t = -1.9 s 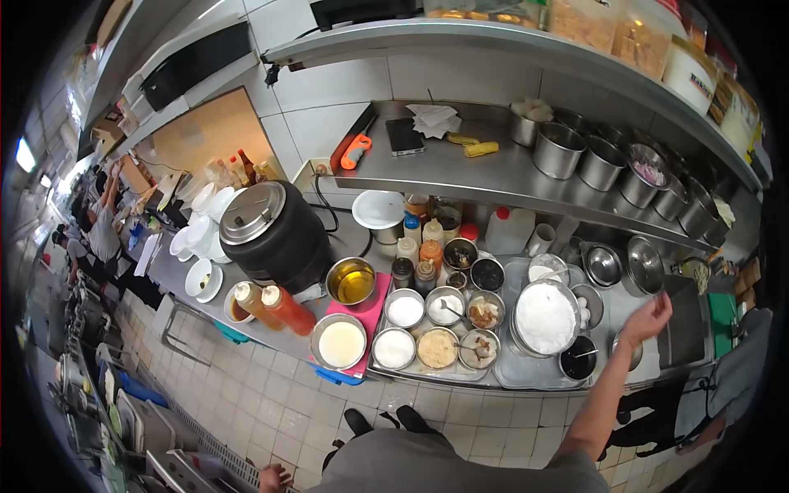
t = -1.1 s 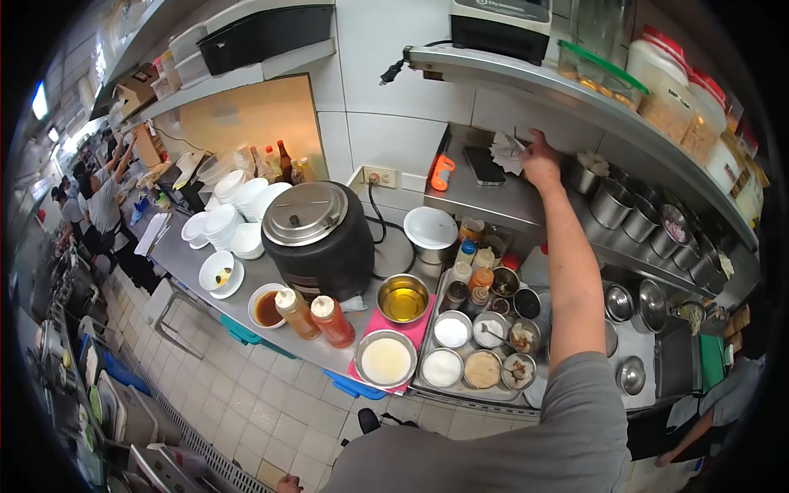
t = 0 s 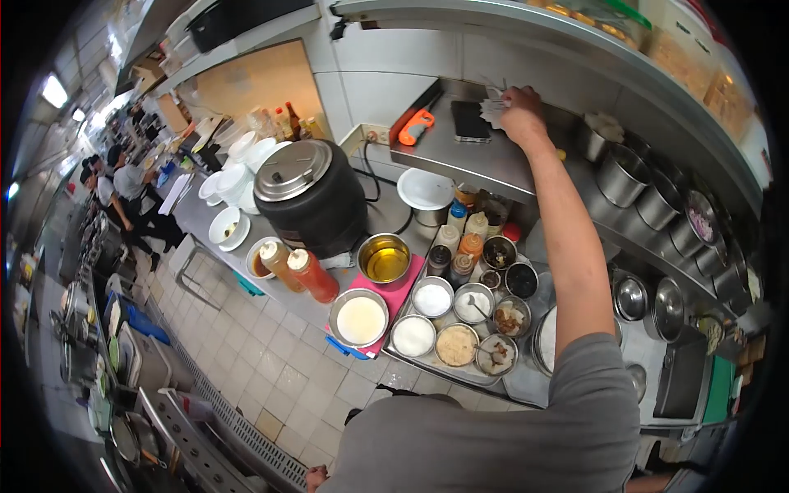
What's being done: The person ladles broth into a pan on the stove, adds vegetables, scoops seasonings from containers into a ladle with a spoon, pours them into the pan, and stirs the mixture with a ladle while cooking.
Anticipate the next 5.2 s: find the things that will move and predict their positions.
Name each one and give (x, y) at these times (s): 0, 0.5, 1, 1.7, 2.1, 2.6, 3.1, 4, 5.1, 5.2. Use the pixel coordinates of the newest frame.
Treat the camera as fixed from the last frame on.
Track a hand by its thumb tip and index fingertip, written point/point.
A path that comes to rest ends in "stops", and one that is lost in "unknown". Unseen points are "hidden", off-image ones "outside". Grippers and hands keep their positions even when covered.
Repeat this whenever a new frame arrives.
orange-handled gas lighter: (418, 124) hidden hidden outside outside outside outside outside outside outside
left hand: (317, 459)/(320, 463) (320, 491)/outside unknown
right hand: (507, 103)/(505, 91) (388, 157)/(393, 138) unknown

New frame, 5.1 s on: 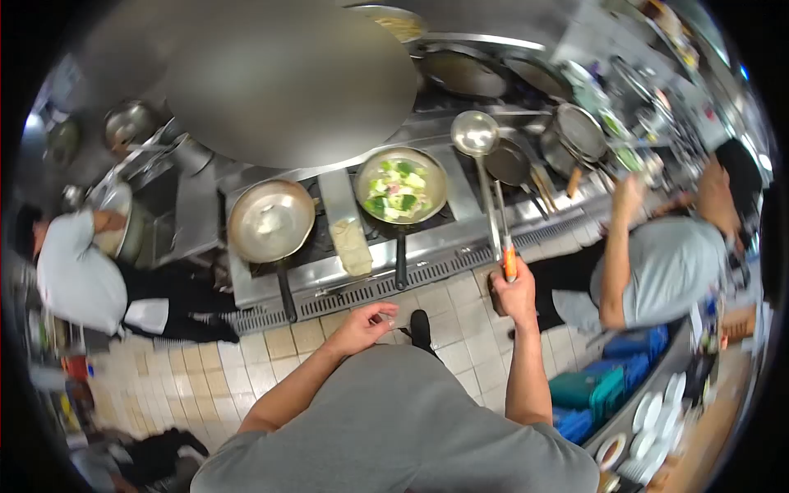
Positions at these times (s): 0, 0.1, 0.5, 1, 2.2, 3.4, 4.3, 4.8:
orange-handled gas lighter: (509, 255) (511, 296) (470, 443) outside hidden hidden hidden hidden
steel ladle with wooden handle: (488, 201) (491, 227) (475, 399) (498, 428) (609, 437) outside stops
left hand: (394, 321)/(398, 307) (395, 327)/(403, 305) (462, 422)/(483, 429) (501, 444)/(508, 444) (627, 456)/(623, 453) outside outside outside
right hand: (495, 273)/(500, 264) (493, 312)/(499, 304) (452, 474)/(462, 463) unknown

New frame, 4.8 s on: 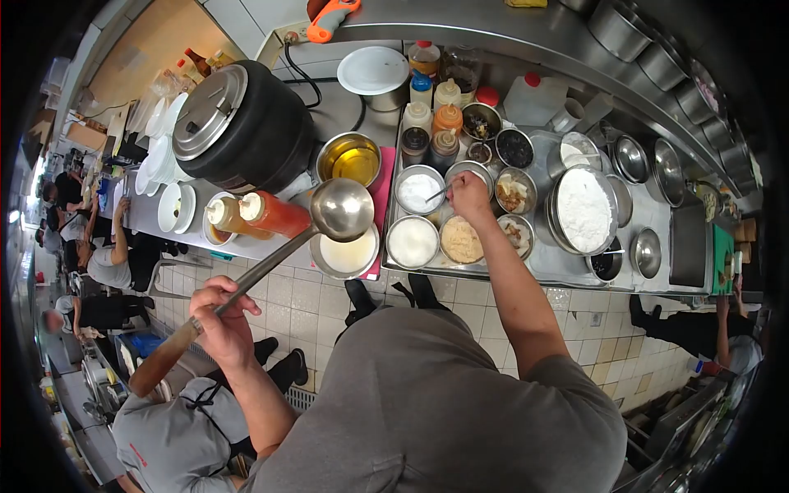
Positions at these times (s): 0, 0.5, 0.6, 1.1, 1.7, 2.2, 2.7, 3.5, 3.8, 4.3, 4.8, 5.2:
steel ladle with wooden handle: (261, 267) (262, 265) (262, 264) (278, 262) (259, 266) (311, 255) (342, 242) (337, 283) (308, 320) (285, 363) (285, 361) (291, 355)
small metal spoon: (441, 192) (447, 182) (448, 182) (428, 180) (436, 227) (457, 214) (497, 250) (509, 245) (496, 253) (495, 259) stops
left hand: (194, 312)/(223, 294) (190, 310)/(220, 293) (190, 310)/(220, 293) (219, 289)/(245, 279) (196, 302)/(223, 291) (243, 279)/(271, 270) (271, 260)/(300, 253) (276, 316)/(299, 299) (242, 353)/(270, 336) (227, 392)/(253, 374) (224, 389)/(252, 371) (229, 382)/(256, 366)
right hand: (454, 173)/(451, 179) (472, 167)/(468, 170) (477, 168)/(472, 170) (458, 167)/(454, 172) (461, 212)/(458, 217) (491, 203)/(487, 206) (520, 242)/(517, 244) (518, 252)/(519, 249) (505, 258)/(506, 254) (511, 261)/(511, 257) stops

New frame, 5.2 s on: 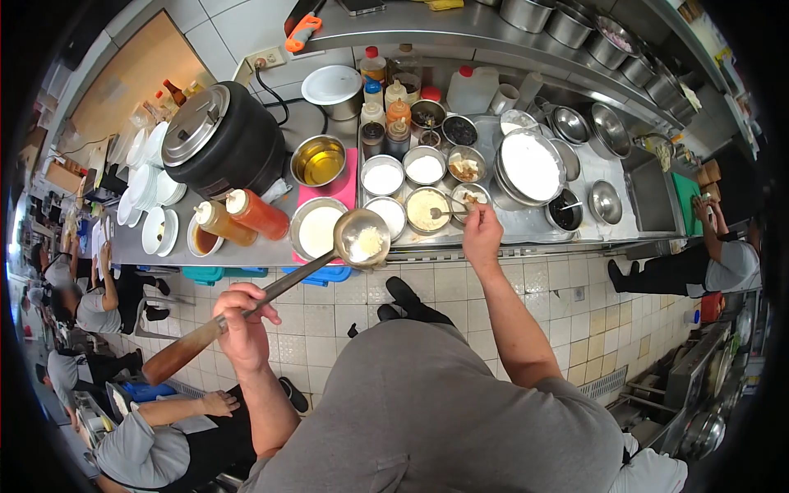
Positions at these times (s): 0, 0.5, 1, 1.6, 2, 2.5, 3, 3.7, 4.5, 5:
steel ladle with wooden handle: (284, 282) (294, 264) (286, 272) (349, 282) (408, 311) (368, 366) (307, 429) outside outside outside
small metal spoon: (452, 213) (439, 212) (459, 210) (483, 206) (483, 206) (483, 206) (483, 206) hidden hidden hidden
bouillon cube in gold foil: hidden hidden hidden hidden hidden hidden (606, 92) (448, 209) (336, 453) (326, 477)
left hand: (223, 311)/(250, 303) (247, 277)/(270, 275) (232, 286)/(251, 284) (312, 361)/(329, 338) (395, 401)/(411, 366) (379, 459)/(386, 425) outside/(325, 477) outside outside outside
right hand: (473, 207)/(471, 208) (477, 203)/(473, 205) (447, 215)/(438, 200) unknown

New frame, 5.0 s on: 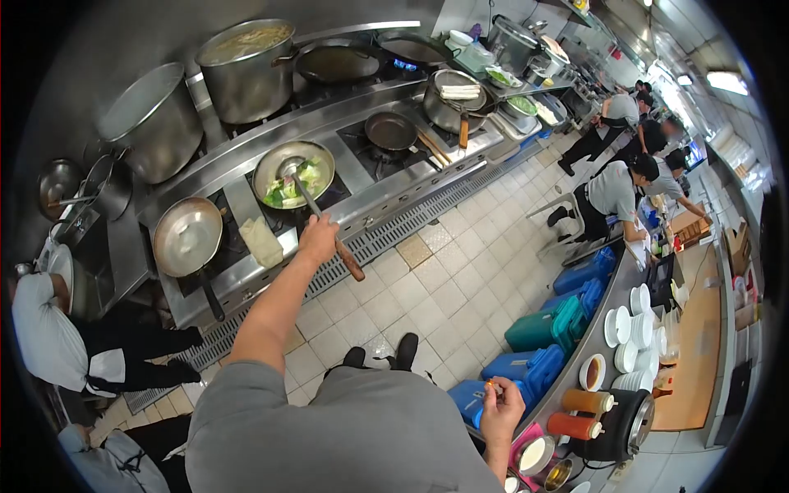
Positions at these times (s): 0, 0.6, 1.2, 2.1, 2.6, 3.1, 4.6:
bouillon cube in gold foil: (492, 383) (475, 243) (435, 220) (385, 225) (370, 222) (366, 252) (383, 237)
left hand: (331, 239)/(334, 229) (410, 234)/(402, 215) (425, 215)/(425, 213) (376, 224)/(371, 216) (363, 223)/(360, 216) (356, 250)/(356, 247) (386, 244)/(387, 240)
right hand: (491, 385)/(495, 381) (476, 242)/(475, 240) (439, 216)/(427, 211) (397, 226)/(395, 222) (380, 223)/(382, 220) (374, 246)/(366, 240) (388, 236)/(385, 238)

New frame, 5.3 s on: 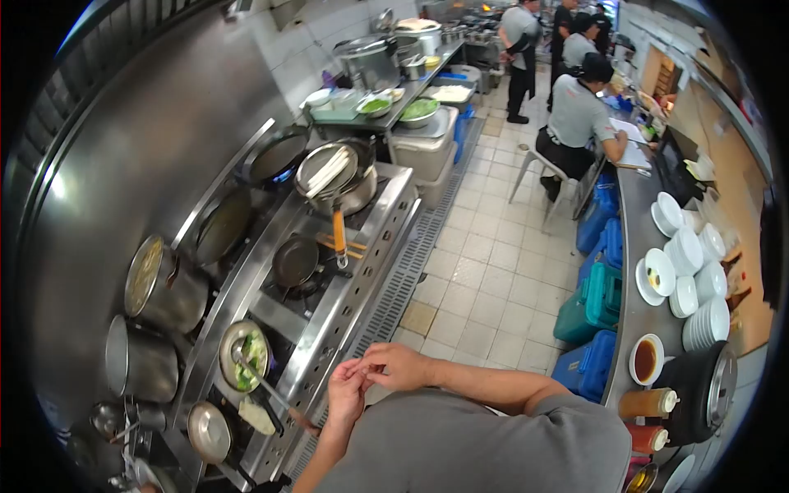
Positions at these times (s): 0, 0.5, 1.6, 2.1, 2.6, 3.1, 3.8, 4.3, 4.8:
bouillon cube in gold foil: (362, 367) (420, 345) (319, 341) (355, 254) (387, 214) (393, 203) hidden hidden hidden
left hand: (363, 366)/(361, 359) (416, 347)/(418, 342) (319, 341)/(323, 337) (353, 262)/(352, 258) (380, 217)/(378, 218) (385, 202)/(388, 204) (414, 201)/(410, 201) (414, 214)/(415, 216) (404, 250)/(409, 255)
right hand: (372, 373)/(362, 366) (427, 350)/(419, 345) (322, 335)/(315, 333) (358, 247)/(352, 246) (389, 208)/(387, 207) (398, 199)/(394, 197) (417, 208)/(414, 208) (531, 270)/(531, 276) (474, 207)/(469, 211)

